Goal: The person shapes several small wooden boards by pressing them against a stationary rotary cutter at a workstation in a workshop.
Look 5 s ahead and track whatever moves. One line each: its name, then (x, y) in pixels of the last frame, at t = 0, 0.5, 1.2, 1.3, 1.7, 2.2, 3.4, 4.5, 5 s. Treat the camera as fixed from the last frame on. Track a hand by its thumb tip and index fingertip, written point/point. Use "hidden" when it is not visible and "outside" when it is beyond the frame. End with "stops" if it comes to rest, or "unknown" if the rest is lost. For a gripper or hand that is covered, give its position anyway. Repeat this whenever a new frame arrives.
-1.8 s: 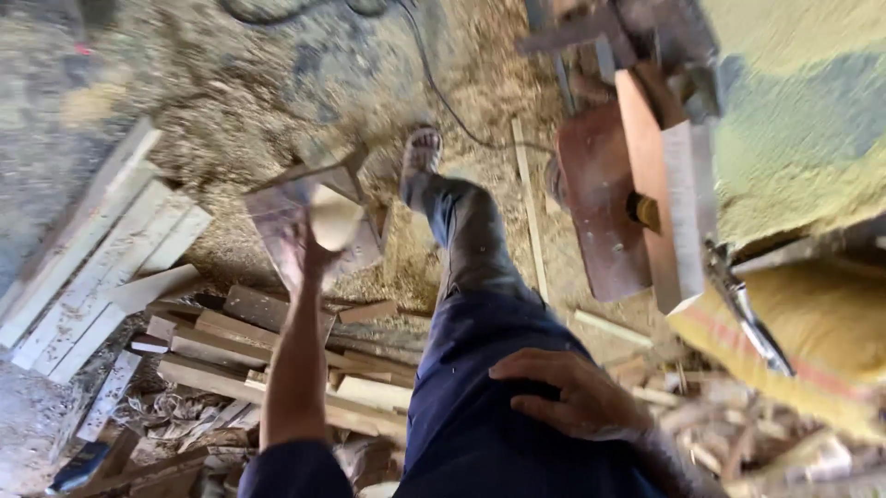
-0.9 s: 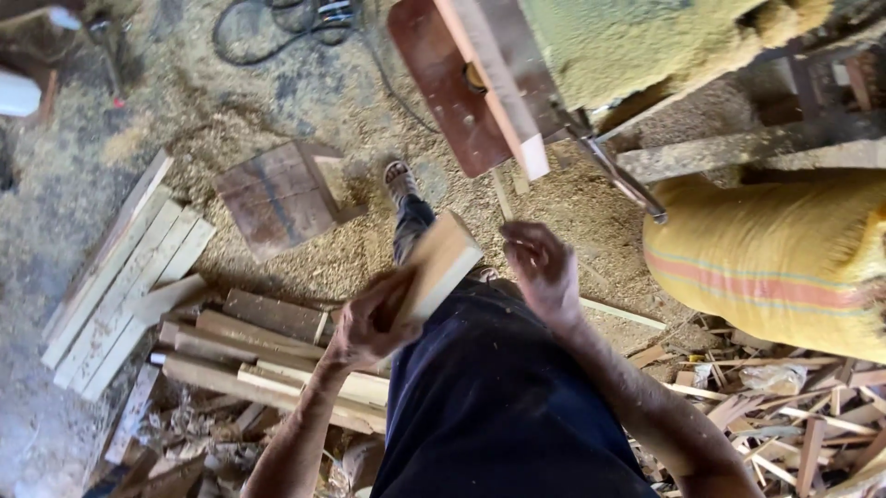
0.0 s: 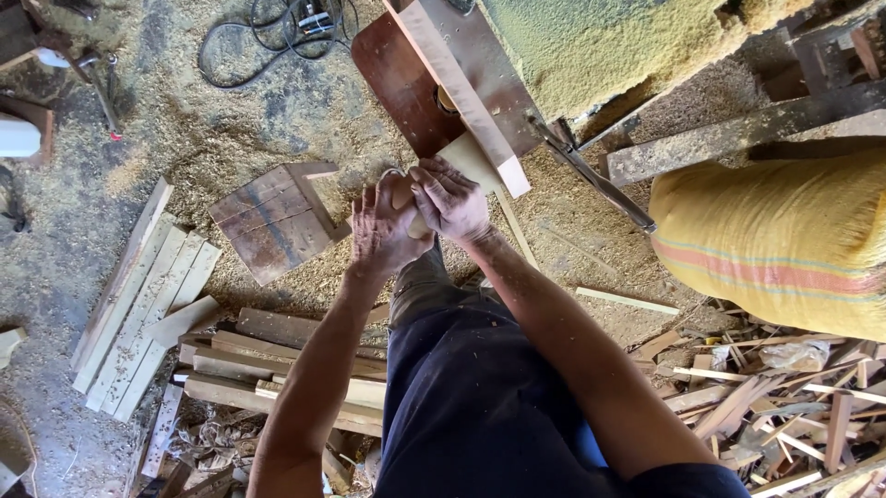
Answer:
small pale wooden board: (446, 178) (439, 163) (433, 149) (432, 149) (430, 143) (426, 139) (418, 128) (409, 115) (406, 110)
left hand: (425, 226)/(418, 201) (415, 218)/(409, 190) (407, 206)/(401, 181) (407, 206)/(401, 180) (405, 201)/(397, 175) (403, 198)/(395, 172) (399, 188)/(391, 165) (392, 174)/(383, 151) (388, 168)/(379, 145)
right hand: (416, 188)/(409, 175) (404, 170)/(400, 160) (395, 153)/(392, 143) (395, 152)/(391, 141) (392, 149)/(387, 136) (389, 144)/(386, 131) (380, 133)/(377, 119) (373, 116)/(368, 102) (369, 110)/(365, 97)

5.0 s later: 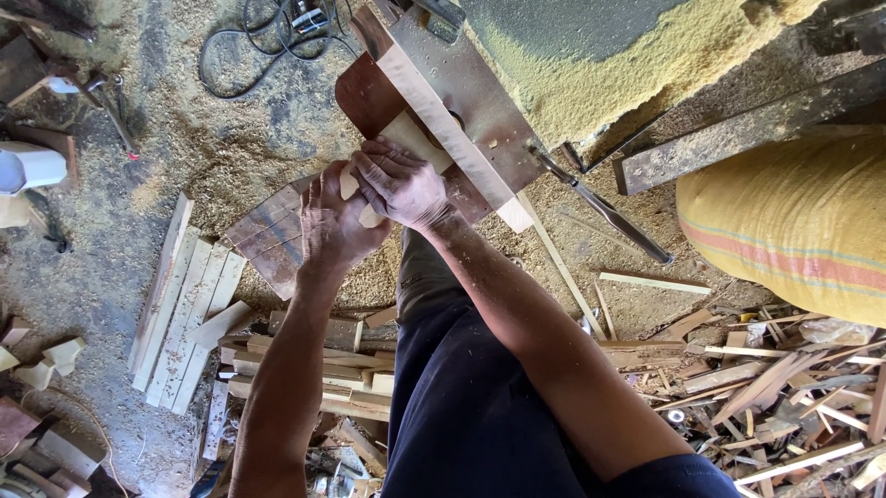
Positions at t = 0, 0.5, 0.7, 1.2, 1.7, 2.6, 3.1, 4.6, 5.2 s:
small pale wooden board: (396, 158) (392, 152) (390, 149) (389, 146) (388, 143) (382, 137) (291, 200) (462, 229) (452, 214)
left hand: (385, 212)/(374, 190) (382, 206)/(371, 182) (381, 203)/(370, 179) (375, 206)/(364, 178) (376, 199)/(363, 176) (369, 189)/(357, 163) (331, 235)/(277, 201) (433, 280)/(427, 245) (421, 266)/(408, 232)
right hand: (355, 173)/(350, 159) (350, 168)/(344, 154) (349, 167)/(344, 153) (348, 164)/(343, 148) (343, 161)/(337, 146) (336, 152)/(331, 136) (301, 236)/(304, 203) (421, 245)/(422, 231) (406, 228)/(403, 213)

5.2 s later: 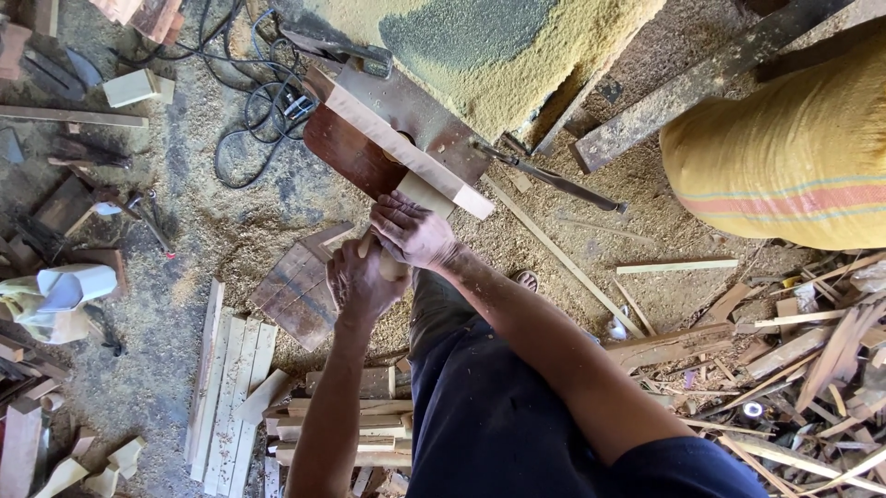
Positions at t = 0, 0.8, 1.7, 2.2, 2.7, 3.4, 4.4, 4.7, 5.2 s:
small pale wooden board: (414, 213) (396, 200) (384, 192) (380, 188) (378, 186) (371, 180) (365, 174) stops
left hand: (401, 269)/(381, 238) (386, 256)/(363, 223) (379, 249)/(353, 212) (373, 249)/(348, 213) (372, 246)/(343, 206) (365, 238)/(338, 198) (363, 232)/(333, 196) (363, 233)/(332, 195) (356, 233)/(330, 199)
right hand: (372, 230)/(366, 218) (354, 217)/(350, 202) (343, 208)/(339, 192) (342, 205)/(338, 191) (338, 202)/(335, 188) (333, 198)/(330, 184) (325, 190)/(323, 178) stops

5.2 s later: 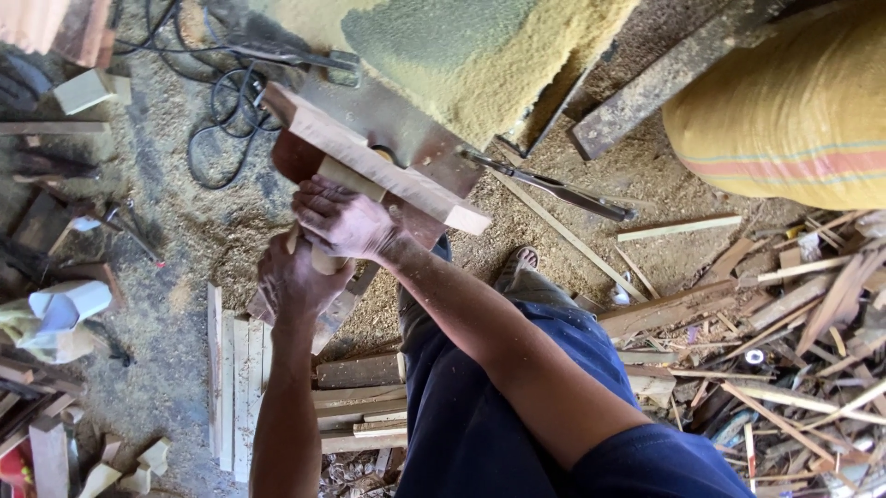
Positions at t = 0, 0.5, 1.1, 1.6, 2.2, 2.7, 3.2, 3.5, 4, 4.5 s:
small pale wooden board: (341, 199) (335, 197) (331, 195) (299, 186) (403, 427) outside (465, 484) (464, 457) (439, 266) (420, 248)
left hand: (344, 259)/(311, 228) (340, 255)/(303, 225) (338, 253)/(299, 222) (313, 255)/(272, 222) (405, 429)/(380, 419) outside outside/(450, 464) outside/(448, 434) (427, 307)/(410, 282) (411, 300)/(388, 282)
right hand: (296, 229)/(293, 212) (295, 224)/(289, 208) (290, 222)/(285, 206) (255, 218)/(254, 210) (427, 495)/(443, 481) outside outside/(494, 487) (490, 484)/(491, 457) (419, 318)/(408, 305) (385, 283)/(370, 267)

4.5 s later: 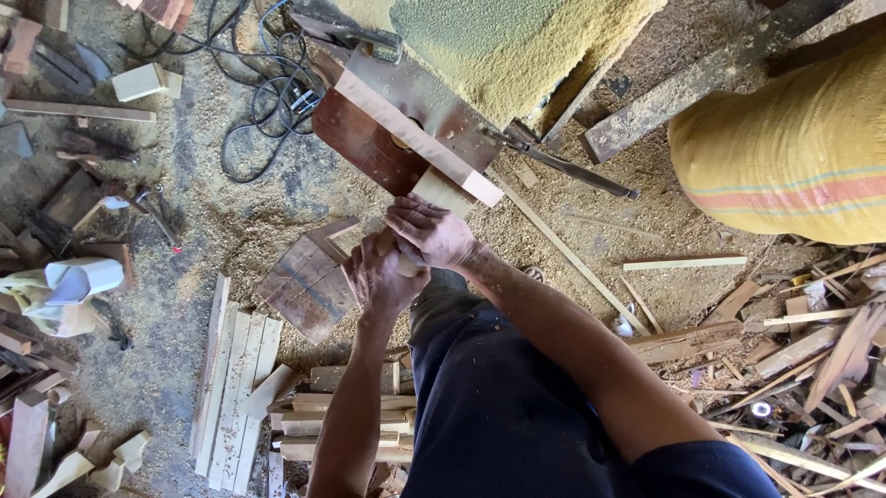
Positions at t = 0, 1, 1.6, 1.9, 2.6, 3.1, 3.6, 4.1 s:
small pale wooden board: (432, 210) (393, 177) (362, 160) (348, 151) (197, 351) (109, 129) outside hidden
left hand: (417, 264)/(398, 243) (379, 228)/(358, 214) (361, 216)/(338, 204) (347, 209)/(317, 186) (217, 413)/(220, 311) (144, 186)/(96, 138) outside (290, 198)/(274, 199)
right hand: (396, 234)/(383, 218) (356, 203)/(345, 187) (325, 183)/(316, 167) (305, 172)/(295, 155) (191, 367)/(192, 352) (232, 383)/(222, 368) (410, 275)/(407, 275) (464, 260)/(464, 261)

